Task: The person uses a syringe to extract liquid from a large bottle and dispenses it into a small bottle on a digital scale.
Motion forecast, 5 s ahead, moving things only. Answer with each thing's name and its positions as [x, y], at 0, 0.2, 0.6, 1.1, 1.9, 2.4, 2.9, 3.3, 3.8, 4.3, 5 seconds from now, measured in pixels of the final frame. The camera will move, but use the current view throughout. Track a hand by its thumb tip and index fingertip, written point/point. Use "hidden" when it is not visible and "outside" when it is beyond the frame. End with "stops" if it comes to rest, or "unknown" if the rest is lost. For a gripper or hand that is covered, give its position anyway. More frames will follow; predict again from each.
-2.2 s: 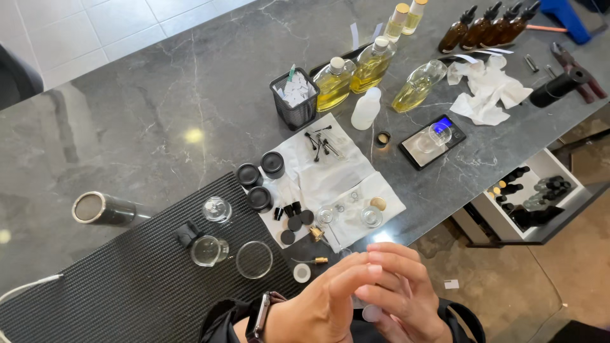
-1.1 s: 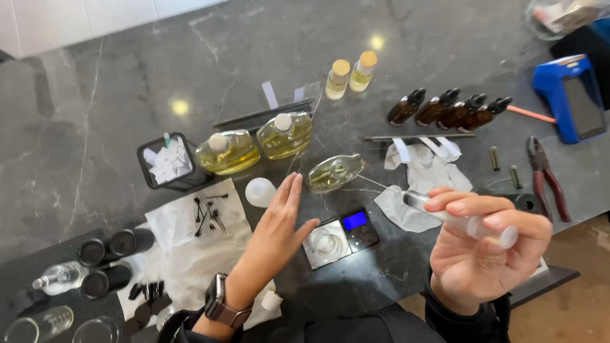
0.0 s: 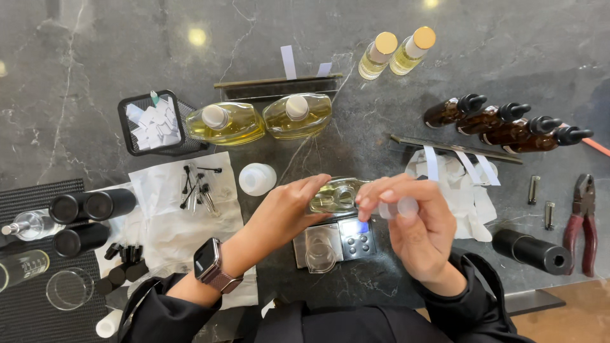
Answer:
clear plastic syringe with needle: [393, 207] [364, 205] [348, 205] [356, 196] [357, 192] [361, 195] outside [388, 314] [351, 257] [346, 260] [343, 270]
right hand: [408, 207]/[386, 202] [373, 200]/[347, 206] [351, 202]/[336, 209] [364, 187]/[339, 193] [371, 186]/[344, 193] [376, 191]/[346, 202] outside [428, 331]/[381, 314] [380, 243]/[348, 265] [355, 254]/[344, 269] [337, 264]/[339, 279]

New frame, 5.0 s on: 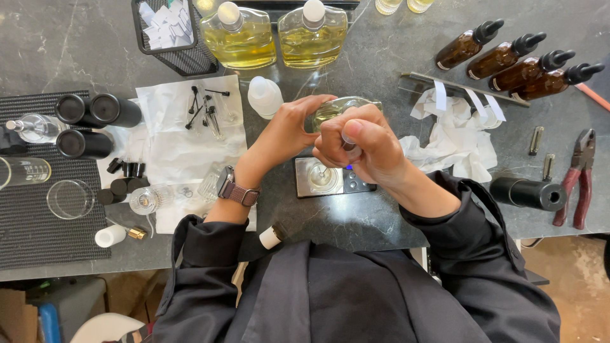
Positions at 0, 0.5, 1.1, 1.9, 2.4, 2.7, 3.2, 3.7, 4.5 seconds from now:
clear plastic syringe with needle: [349, 145] [346, 145] [505, 81] [368, 72] [378, 69] [383, 71] [397, 77] [447, 184] [381, 180]
right hand: [346, 126]/[343, 164] [341, 130]/[339, 165] outside/[569, 71] [381, 59]/[350, 54] [396, 48]/[362, 82] [404, 50]/[367, 89] [453, 54]/[380, 98] [592, 199]/[451, 214] [405, 184]/[372, 205]

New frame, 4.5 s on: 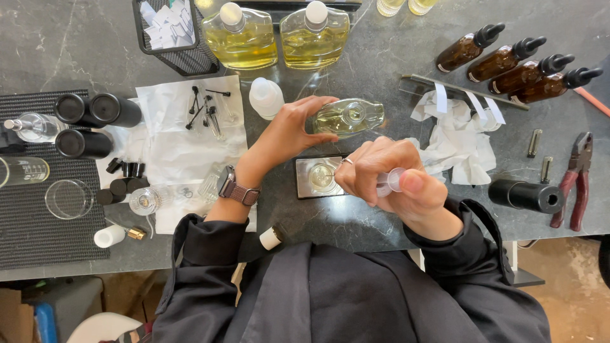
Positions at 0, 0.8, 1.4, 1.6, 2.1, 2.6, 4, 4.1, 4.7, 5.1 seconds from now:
clear plastic syringe with needle: [384, 182] [399, 184] [397, 91] [368, 96] [364, 88] [368, 89] [378, 172] [377, 172] [393, 170] [393, 171]
right hand: [409, 186]/[374, 207] [416, 176]/[387, 213] [407, 84]/[389, 88] [377, 88]/[358, 95] [373, 76]/[353, 86] [383, 78]/[359, 93] [409, 166]/[368, 190] [402, 168]/[363, 191] [422, 162]/[382, 189] [417, 162]/[381, 189]

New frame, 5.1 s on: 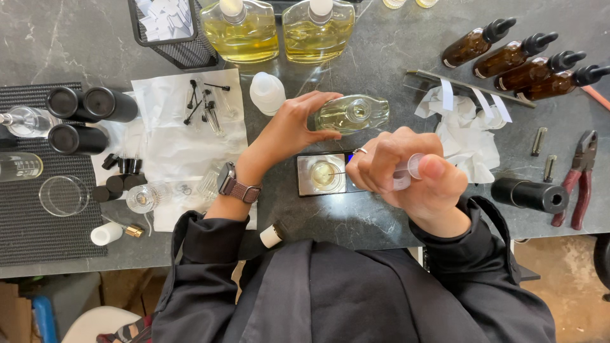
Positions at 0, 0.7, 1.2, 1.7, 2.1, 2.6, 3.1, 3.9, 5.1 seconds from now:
clear plastic syringe with needle: [401, 172] [403, 176] [401, 173] [407, 177] [406, 178] [406, 179] [406, 177] [407, 178] [441, 172]
right hand: [429, 165]/[388, 190] [428, 168]/[391, 195] [422, 166]/[390, 196] [428, 169]/[395, 199] [428, 171]/[396, 198] [422, 173]/[393, 202] [417, 170]/[393, 200] [423, 172]/[395, 202] [469, 155]/[444, 188]

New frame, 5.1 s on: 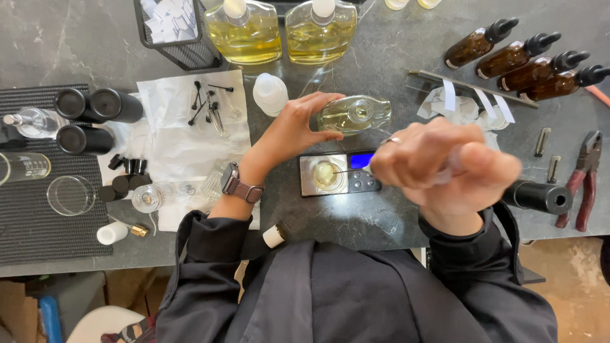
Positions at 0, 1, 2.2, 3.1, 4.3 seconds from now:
clear plastic syringe with needle: [440, 170] [501, 89] [417, 225] [428, 214] [428, 214]
large flat glass bottle of pale yellow liquid: [355, 113] [354, 114] [410, 43] [402, 34] [402, 34]
large flat glass bottle of deep yellow liquid: [320, 35] [320, 35] [320, 35] [322, 45] [328, 109]
left hand: [343, 138]/[345, 96] [342, 136]/[344, 97] [361, 54]/[414, 6] [316, 52]/[305, 25] [336, 128]/[340, 91]
right hand: [468, 154]/[444, 186] [554, 57]/[493, 89] [408, 227]/[403, 215] [343, 44]/[342, 22] [342, 114]/[344, 93]

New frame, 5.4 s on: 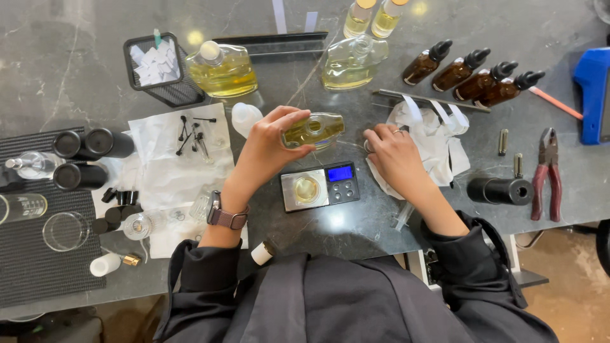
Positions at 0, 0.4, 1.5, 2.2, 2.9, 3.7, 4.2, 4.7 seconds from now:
clear plastic syringe with needle: [404, 215] [408, 219] [314, 94] [305, 93] [309, 91] [394, 132] [333, 143] [326, 151]
right hand: [375, 156]/[371, 142] [415, 225]/[404, 221] [324, 104]/[324, 85] [329, 82]/[308, 91] [340, 77]/[314, 105] [501, 136]/[437, 158] [372, 126]/[352, 170] [352, 143]/[341, 180]

